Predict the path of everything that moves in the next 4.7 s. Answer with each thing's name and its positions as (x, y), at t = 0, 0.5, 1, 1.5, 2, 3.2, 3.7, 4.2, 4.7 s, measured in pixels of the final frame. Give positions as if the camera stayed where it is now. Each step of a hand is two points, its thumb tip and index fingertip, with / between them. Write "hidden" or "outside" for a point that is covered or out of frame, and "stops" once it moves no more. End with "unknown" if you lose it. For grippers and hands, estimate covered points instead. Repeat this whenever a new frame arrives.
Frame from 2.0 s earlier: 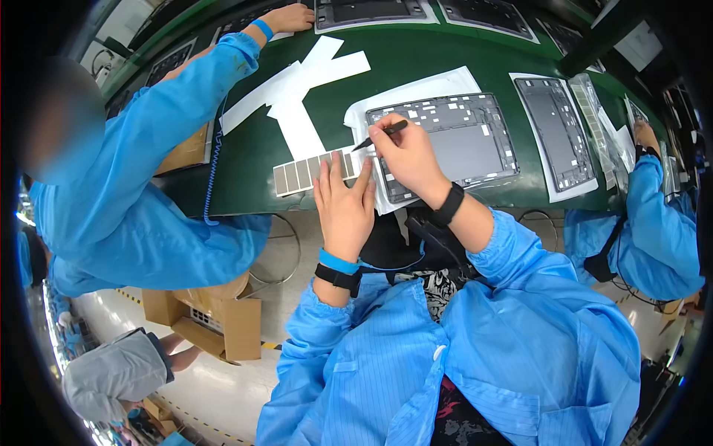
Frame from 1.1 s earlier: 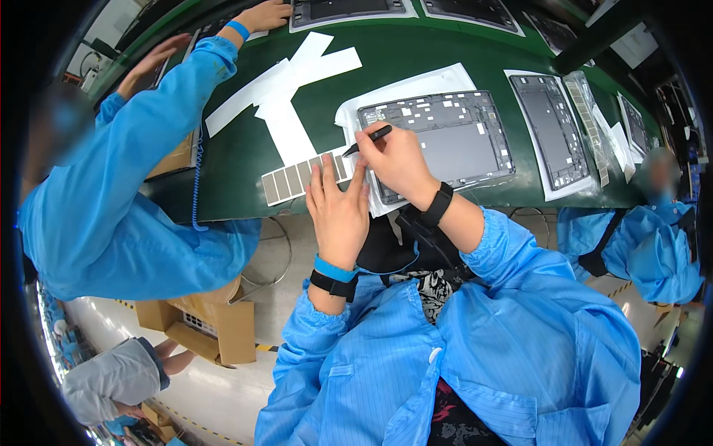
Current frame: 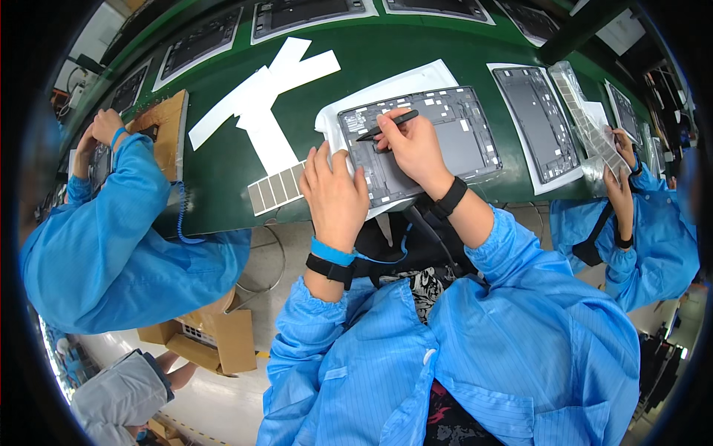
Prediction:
black tweezers: (388, 125) (388, 124) (355, 153) (361, 147) (399, 170) (394, 154) (352, 160) (487, 122) (510, 139)
left hand: (357, 170)/(342, 153) (364, 161)/(349, 141) (355, 207)/(336, 179) unknown
right hand: (380, 119)/(379, 124) (384, 112)/(383, 121) (346, 152)/(349, 151) (350, 147)/(346, 144) (392, 167)/(387, 165) (390, 149)/(386, 152) (345, 161)/(347, 159) (482, 116)/(475, 107) (506, 135)/(501, 132)

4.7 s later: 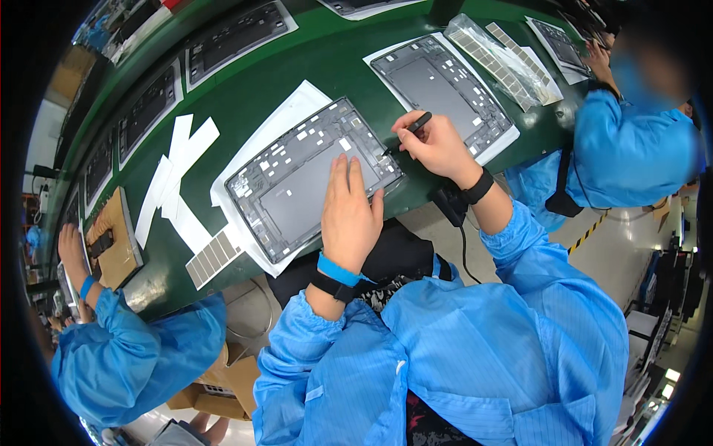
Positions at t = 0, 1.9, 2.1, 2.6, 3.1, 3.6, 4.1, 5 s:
gray tablet housing on white sheet: (312, 178) (243, 97) (216, 100) (205, 85) (225, 52) (298, 18) (311, 15) (278, 29)
gray tablet housing on white sheet: (237, 39) (237, 39) (237, 39) (237, 39) (237, 39) (237, 39) (170, 65) (198, 90)
left hand: (377, 189)/(355, 160) (160, 133)/(171, 138) (145, 132)/(158, 138) (146, 129)/(160, 130) (174, 70)/(176, 83) (252, 38)/(250, 43) (234, 52)/(233, 54) (178, 152)/(216, 112)
right hand: (400, 131)/(396, 129) (327, 75)/(333, 78) (284, 63)/(286, 90) (251, 31)/(251, 46) (273, 29)/(281, 30) (354, 3)/(357, 5) outside (330, 14)/(326, 20)

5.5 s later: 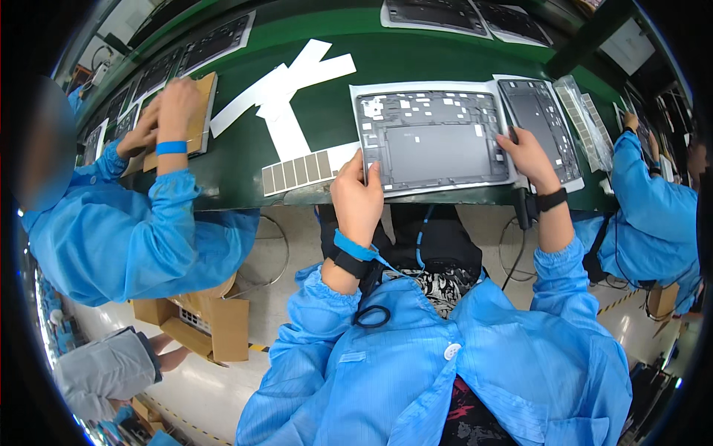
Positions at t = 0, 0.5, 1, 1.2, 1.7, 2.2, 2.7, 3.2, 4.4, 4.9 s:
black tweezers: hidden (485, 160) (367, 156) (368, 153) (402, 118) (399, 119) (392, 125) (385, 131) (413, 161) (402, 158)
left hand: (378, 169)/(366, 157) (353, 197)/(343, 167) unknown
right hand: (499, 136)/(502, 136) (492, 134)/(474, 145) (352, 157)/(358, 160) (352, 155)/(352, 152) (389, 114)/(389, 111) (385, 116)/(387, 116) (360, 101)/(361, 107) (371, 134)/(372, 139) (401, 157)/(396, 153) (391, 158)/(390, 154)

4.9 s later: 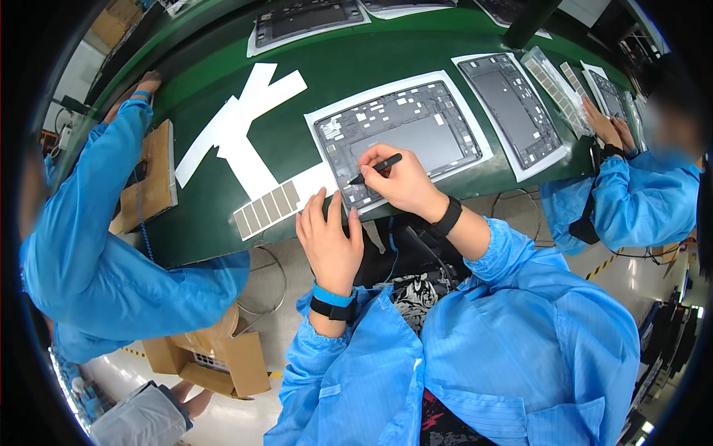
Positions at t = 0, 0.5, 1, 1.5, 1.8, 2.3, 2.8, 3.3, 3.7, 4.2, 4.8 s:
black tweezers: (375, 169) (379, 166) (373, 166) (325, 173) (319, 179) (492, 110) (489, 123) (490, 125) (492, 125) (489, 124) (496, 121)
left hand: (351, 212)/(337, 195) (352, 212)/(336, 193) (361, 208)/(341, 184) (346, 218)/(316, 196) (346, 217)/(317, 197) (403, 195)/(390, 175) (456, 171)/(444, 141) (454, 170)/(445, 142) (455, 170)/(445, 142) (456, 171)/(446, 141) (481, 169)/(461, 138)
right hand: (364, 171)/(363, 167) (365, 168)/(364, 165) (360, 172)/(361, 166) (313, 176)/(319, 179) (306, 182)/(310, 178) (482, 102)/(478, 98) (481, 122)/(479, 122) (482, 123)/(481, 124) (483, 123)/(477, 120) (480, 122)/(479, 120) (485, 120)/(490, 128)

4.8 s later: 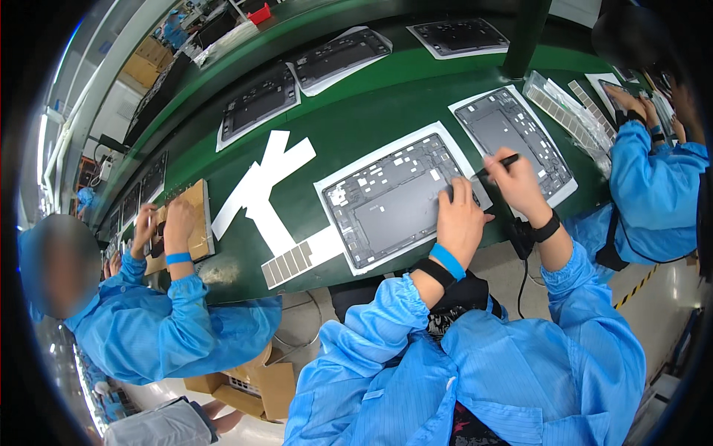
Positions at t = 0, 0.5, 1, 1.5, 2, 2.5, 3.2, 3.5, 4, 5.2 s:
black tweezers: (495, 167) hidden hidden hidden hidden hidden (505, 126) (484, 184) (428, 224) (368, 198)
gray tablet housing on white sheet: (396, 198) (397, 197) (333, 90) (387, 47) (406, 54) stops
gray tablet housing on white sheet: (340, 58) (340, 58) (340, 58) (340, 58) (340, 58) (300, 64) (343, 170) (386, 218) (388, 208) (388, 208)
left hand: (486, 216)/(464, 188) (340, 230)/(327, 236) (270, 103)/(268, 112) (354, 48)/(347, 57) (387, 80)/(381, 81) (319, 284)/(319, 286) (314, 179)/(324, 170) (360, 242)/(354, 247) (349, 271)/(327, 249) (347, 241)/(332, 230)
right hand: (483, 168)/(490, 175) (466, 179)/(469, 175) (397, 84)/(398, 81) (442, 46)/(445, 41) (390, 29)/(402, 32) (356, 46)/(364, 49) (472, 119)/(470, 120) (470, 180)/(474, 178) (434, 195)/(427, 212) (359, 194)/(359, 194)

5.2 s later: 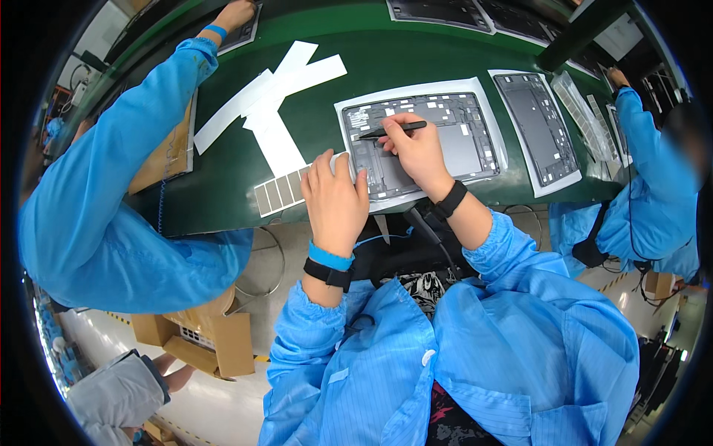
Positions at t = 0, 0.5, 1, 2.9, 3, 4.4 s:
black tweezers: (393, 130) (390, 131) (391, 130) (397, 166) (396, 165) (514, 148)
left hand: (361, 172)/(344, 157) (359, 173)/(345, 154) (379, 158)/(352, 133) (370, 200)/(355, 178) (372, 199)/(356, 176) (449, 191)/(444, 164)
right hand: (385, 123)/(383, 125) (383, 124)/(381, 130) (387, 117)/(386, 128) (386, 163)/(386, 165) (386, 163)/(386, 165) (509, 138)/(504, 133)

